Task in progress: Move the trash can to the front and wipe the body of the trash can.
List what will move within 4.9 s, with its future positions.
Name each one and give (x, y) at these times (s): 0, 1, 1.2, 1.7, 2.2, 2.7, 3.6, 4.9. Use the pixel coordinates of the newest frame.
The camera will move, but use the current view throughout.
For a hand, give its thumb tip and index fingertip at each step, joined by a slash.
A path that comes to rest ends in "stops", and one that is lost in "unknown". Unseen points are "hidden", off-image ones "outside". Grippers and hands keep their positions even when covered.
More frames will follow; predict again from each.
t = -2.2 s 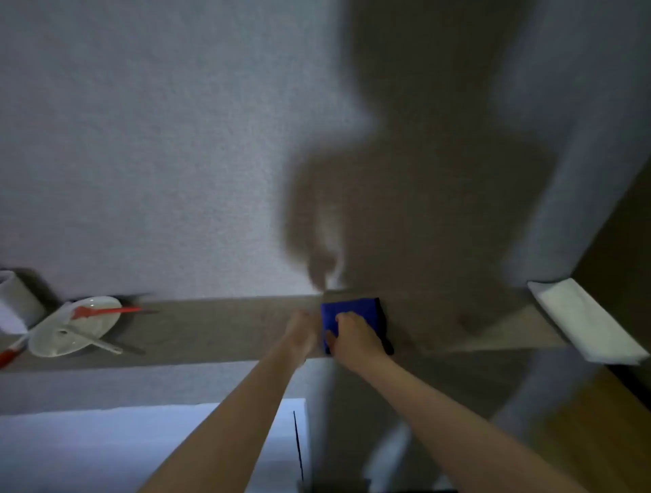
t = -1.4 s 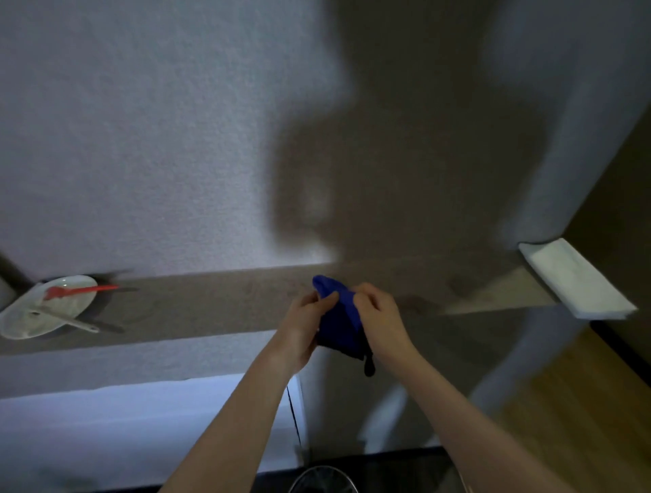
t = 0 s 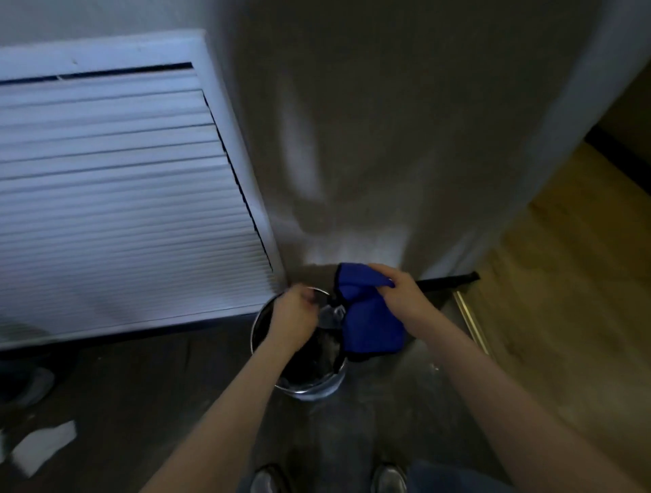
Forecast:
blue cloth: (368, 310) (394, 329) (391, 326) (393, 328) (348, 318) (325, 331) (330, 340) (296, 339)
black trash can with metal rim: (302, 346) (295, 343) (315, 364) (325, 377) (305, 359) stops
left hand: (314, 305)/(314, 296) (318, 366)/(323, 362) (305, 353)/(313, 351) (297, 341)/(291, 362) (286, 329)/(284, 346) (272, 330)/(275, 344) (263, 341)/(271, 354) (263, 327)/(273, 343)
right hand: (377, 282)/(359, 268) (414, 327)/(395, 309) (411, 324)/(394, 305) (410, 321)/(395, 303) (360, 325)/(347, 307) (306, 324)/(314, 307) (313, 337)/(319, 318) (267, 352)/(272, 324)

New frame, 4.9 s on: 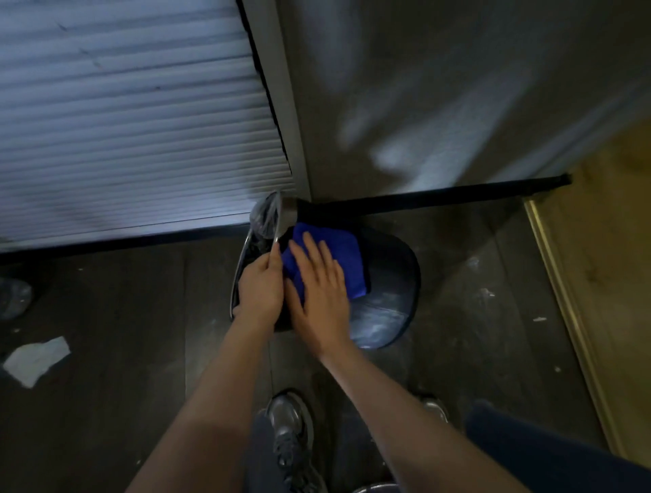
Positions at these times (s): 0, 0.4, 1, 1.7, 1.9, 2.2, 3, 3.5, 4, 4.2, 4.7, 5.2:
blue cloth: (330, 260) (403, 289) (397, 296) (379, 277) (410, 275) (418, 262) (341, 235) (408, 264) (332, 245) (392, 260) (353, 239) (353, 235)
black trash can with metal rim: (328, 278) (330, 272) (330, 270) (330, 266) (335, 260) (338, 254) (338, 266) (332, 269) (340, 268) (333, 265) (342, 266) (347, 262)
left hand: (277, 242)/(294, 265) (276, 236)/(295, 254) (279, 231)/(297, 247) (266, 243)/(294, 254) (302, 258)/(316, 270) (295, 270)/(308, 279) (269, 238)/(281, 271) (265, 241)/(277, 275) (276, 236)/(288, 269) (279, 237)/(293, 265) (293, 228)/(306, 257) (301, 228)/(315, 259)
right hand: (285, 278)/(291, 237) (376, 282)/(391, 261) (361, 308)/(376, 272) (347, 289)/(352, 258) (388, 269)/(400, 249) (400, 252)/(412, 232) (305, 237)/(314, 205) (384, 265)/(393, 240) (299, 266)/(299, 227) (364, 267)/(369, 240) (321, 243)/(330, 211) (315, 231)/(322, 200)

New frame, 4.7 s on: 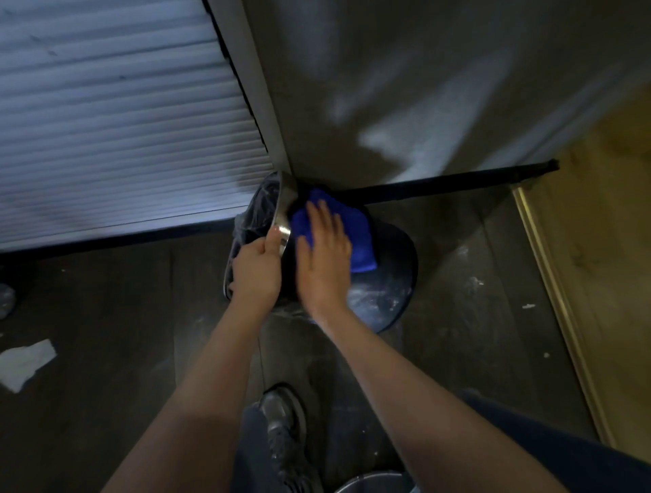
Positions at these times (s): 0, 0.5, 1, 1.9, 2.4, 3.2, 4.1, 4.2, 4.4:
blue cloth: (335, 232) (334, 228) (399, 267) (400, 269) (400, 261) (398, 251) (365, 220) (335, 211) (356, 244)
left hand: (271, 222)/(286, 251) (280, 222)/(294, 254) (269, 221)/(283, 246) (272, 262)/(284, 242) (276, 252)/(283, 269) (264, 235)/(273, 247) (284, 228)/(296, 250) (282, 223)/(294, 244) (285, 224)/(296, 244)
right hand: (302, 236)/(311, 204) (294, 224)/(301, 193) (389, 248)/(409, 236) (385, 254)/(392, 234) (406, 256)/(412, 241) (382, 241)/(392, 221) (342, 199)/(347, 180) (306, 199)/(312, 173) (326, 261)/(322, 229)

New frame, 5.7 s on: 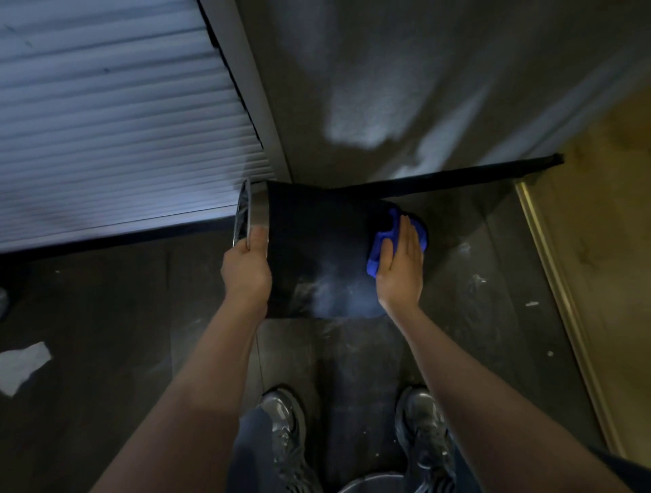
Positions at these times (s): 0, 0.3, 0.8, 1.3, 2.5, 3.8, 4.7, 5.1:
blue cloth: (398, 241) (393, 266) (400, 273) (362, 235) (417, 252) (319, 211) (319, 214) (402, 253)
black trash can with metal rim: (323, 251) (325, 254) (326, 248) (325, 249) (336, 245) (326, 259) (319, 261) (318, 260)
left hand: (260, 223)/(276, 242) (257, 226)/(270, 248) (264, 217)/(271, 233) (247, 218)/(264, 232) (286, 255)/(293, 241) (272, 220)/(286, 229) (268, 223)/(279, 245) (272, 225)/(284, 228)
right hand: (388, 239)/(403, 217) (389, 265)/(408, 243) (387, 273)/(403, 252) (331, 224)/(339, 201) (419, 251)/(437, 233) (284, 207)/(292, 177) (291, 219)/(294, 188) (383, 238)/(387, 218)

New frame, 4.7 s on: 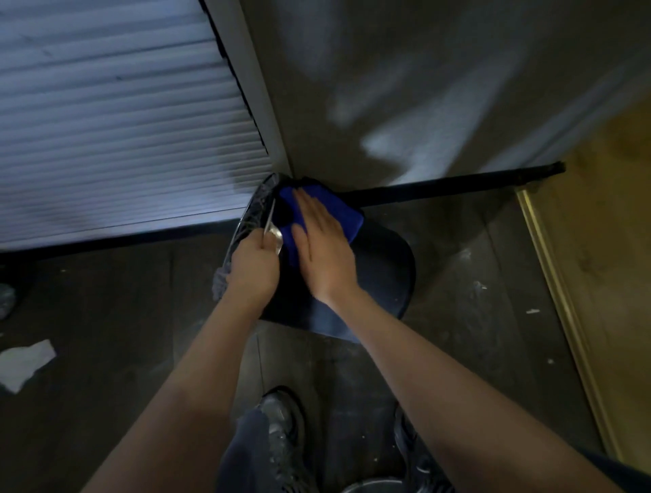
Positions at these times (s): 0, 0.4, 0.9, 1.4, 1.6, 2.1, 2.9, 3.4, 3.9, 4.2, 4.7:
blue cloth: (321, 219) (403, 258) (390, 245) (393, 294) (349, 244) (398, 294) (354, 231) (325, 179) (364, 270) (405, 271) (352, 246)
left hand: (271, 227)/(282, 248) (275, 229)/(286, 232) (261, 238)/(275, 245) (271, 232)/(282, 241) (284, 231)/(291, 245) (263, 234)/(274, 250) (280, 242)/(285, 265) (280, 250)/(285, 268) (272, 244)/(281, 265) (271, 235)/(279, 252) (304, 244)/(313, 239)
right hand: (294, 223)/(298, 193) (384, 243)/(388, 223) (374, 230)/(375, 218) (367, 292)/(384, 267) (312, 250)/(324, 217) (374, 309)/(387, 280) (331, 223)/(338, 198) (330, 173)/(324, 183) (332, 286)/(340, 256) (396, 259)/(405, 245) (323, 247)/(331, 215)

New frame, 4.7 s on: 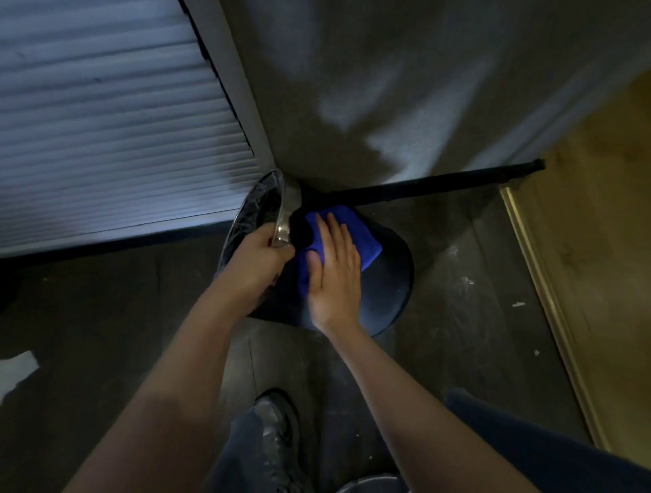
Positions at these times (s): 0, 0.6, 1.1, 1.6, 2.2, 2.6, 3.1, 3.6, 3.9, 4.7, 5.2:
blue cloth: (341, 245) (401, 259) (350, 233) (392, 261) (314, 232) (385, 258) (385, 275) (411, 276) (411, 259) (292, 219) (388, 257)
black trash can with metal rim: (315, 262) (313, 255) (316, 267) (307, 266) (307, 266) (309, 262) (312, 263) (327, 254) (325, 248) (308, 272) (303, 269)
left hand: (292, 245)/(301, 239) (290, 261)/(284, 281) (274, 244)/(276, 264) (264, 243)/(273, 256) (256, 243)/(266, 247) (258, 237)/(266, 237) (247, 229)/(265, 242) (282, 269)/(284, 281) (291, 267)/(296, 286) (245, 235)/(261, 263) (262, 231)/(272, 255)
right hand: (311, 247)/(319, 216) (403, 253)/(406, 243) (326, 223)/(330, 200) (377, 260)/(382, 240) (291, 247)/(289, 217) (364, 249)/(378, 231) (353, 285)/(362, 258) (400, 274)/(413, 255) (405, 253)/(413, 240) (273, 229)/(273, 198) (391, 263)/(394, 250)

